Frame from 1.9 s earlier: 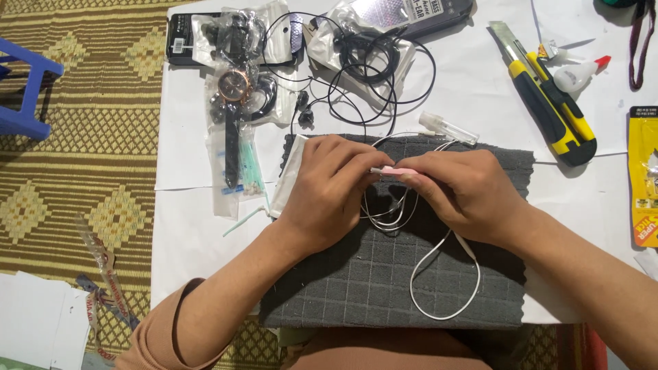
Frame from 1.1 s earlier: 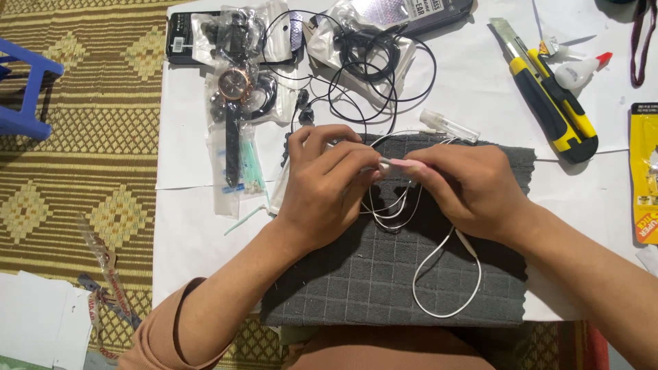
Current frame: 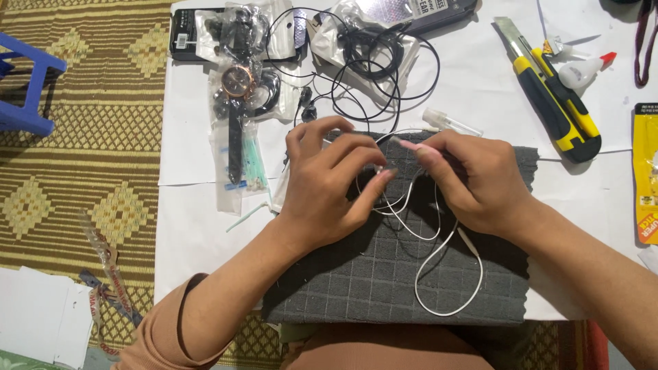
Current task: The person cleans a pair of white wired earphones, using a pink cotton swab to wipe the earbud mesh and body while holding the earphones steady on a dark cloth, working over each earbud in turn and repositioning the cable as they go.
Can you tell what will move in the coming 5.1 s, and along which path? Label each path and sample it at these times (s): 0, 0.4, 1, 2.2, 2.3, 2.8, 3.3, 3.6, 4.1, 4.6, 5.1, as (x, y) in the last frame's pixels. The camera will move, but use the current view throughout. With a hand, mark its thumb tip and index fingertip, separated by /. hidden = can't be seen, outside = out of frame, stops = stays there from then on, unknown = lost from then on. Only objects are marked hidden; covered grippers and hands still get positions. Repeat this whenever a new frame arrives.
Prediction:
pink cleaning swab tool: (424, 150) (422, 151) (422, 162) (417, 166) (419, 159) (417, 165) (412, 172) (416, 164) (417, 160) (416, 158) (408, 168)
left hand: (391, 170)/(381, 164) (387, 179)/(372, 173) (379, 166)/(372, 136) (383, 178)/(363, 110) (383, 176)/(363, 112) (385, 172)/(362, 108) (377, 168)/(359, 105) (378, 168)/(359, 104) (374, 167)/(352, 102) (366, 164)/(358, 97) (370, 176)/(361, 98)
right hand: (422, 150)/(414, 156) (420, 156)/(418, 161) (417, 167)/(419, 167) (412, 171)/(411, 168) (415, 162)/(414, 160) (412, 168)/(417, 175) (410, 179)/(413, 172) (413, 169)/(412, 162) (414, 167)/(412, 163) (412, 165)/(413, 162) (405, 176)/(407, 162)

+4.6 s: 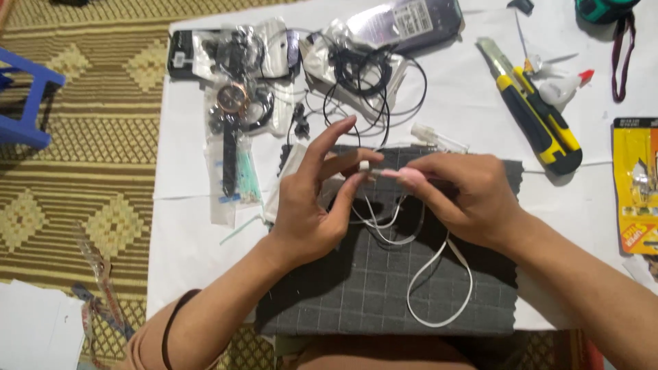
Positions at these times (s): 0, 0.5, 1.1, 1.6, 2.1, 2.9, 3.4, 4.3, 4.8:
white wired earphones: (399, 218) (397, 220) (403, 223) (398, 224) (400, 225) (393, 235) (389, 245) (404, 254) (404, 248)
pink cleaning swab tool: (407, 175) (399, 184) (403, 184) (388, 186) (395, 180) (392, 181) (390, 180) (397, 186) (407, 191)
left hand: (358, 181)/(349, 117) (363, 192)/(352, 118) (369, 194)/(351, 118) (369, 194)/(353, 120) (369, 200)/(356, 125) (378, 197)/(378, 181) (376, 202)/(378, 192) (385, 210)/(389, 193) (387, 207)/(386, 198)
right hand: (404, 181)/(404, 178) (397, 192)/(399, 178) (398, 186)/(407, 193) (398, 187)/(397, 189) (403, 186)/(396, 186) (406, 186)/(399, 197) stops

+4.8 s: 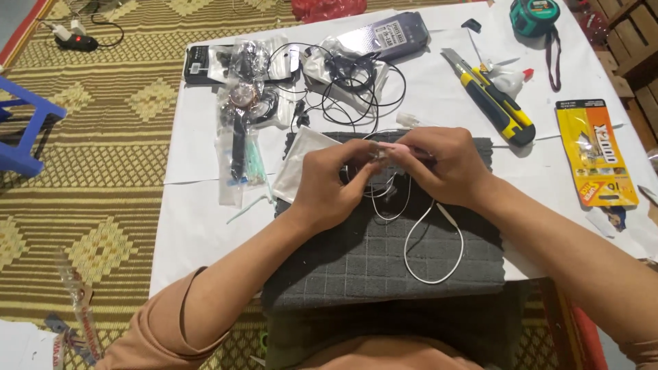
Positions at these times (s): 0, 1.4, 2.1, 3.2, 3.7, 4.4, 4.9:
pink cleaning swab tool: (399, 148) (388, 146) (382, 143) stops

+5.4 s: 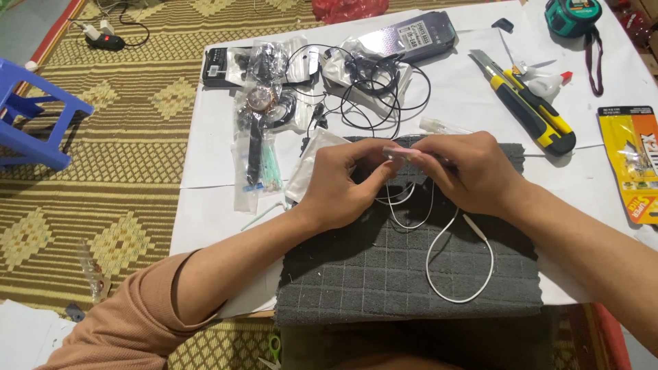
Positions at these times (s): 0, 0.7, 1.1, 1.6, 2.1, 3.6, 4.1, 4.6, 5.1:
pink cleaning swab tool: (407, 152) (408, 147) (407, 150) (408, 152) (409, 151) (416, 157) (412, 167) (407, 161) (409, 160)
left hand: (399, 162)/(406, 147) (392, 158)/(399, 143) (390, 156)/(398, 144) (389, 159)/(399, 144) (395, 164)/(401, 150) (385, 166)/(383, 164) (383, 164)/(382, 161) (390, 180)/(391, 171) (390, 176)/(389, 167)
right hand: (415, 153)/(407, 156) (418, 147)/(412, 151) (420, 147)/(411, 154) (419, 149)/(412, 154) (422, 147)/(417, 155) (412, 161)/(415, 157) (409, 173)/(416, 167) (412, 165)/(420, 170) (413, 165)/(421, 170)

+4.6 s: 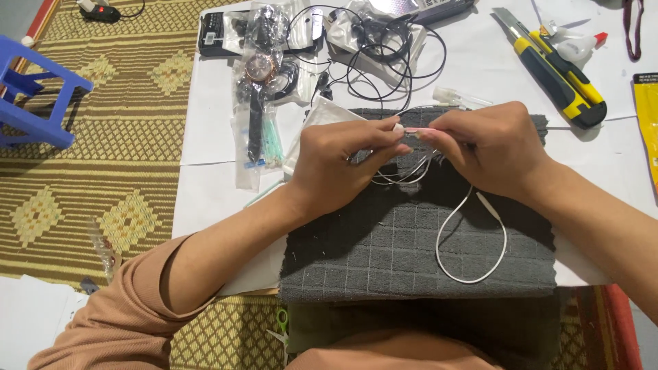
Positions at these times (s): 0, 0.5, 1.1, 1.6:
white wired earphones: (426, 177) (429, 172) (459, 141) (443, 152)
pink cleaning swab tool: (419, 131) (421, 129) (502, 89) (478, 93)
left hand: (400, 151)/(401, 142) (399, 146)/(399, 137) (270, 55)/(270, 69) (348, 116)/(331, 125)
right hand: (425, 135)/(433, 141) (426, 134)/(434, 141) (495, 76)/(531, 120) (475, 97)/(484, 107)

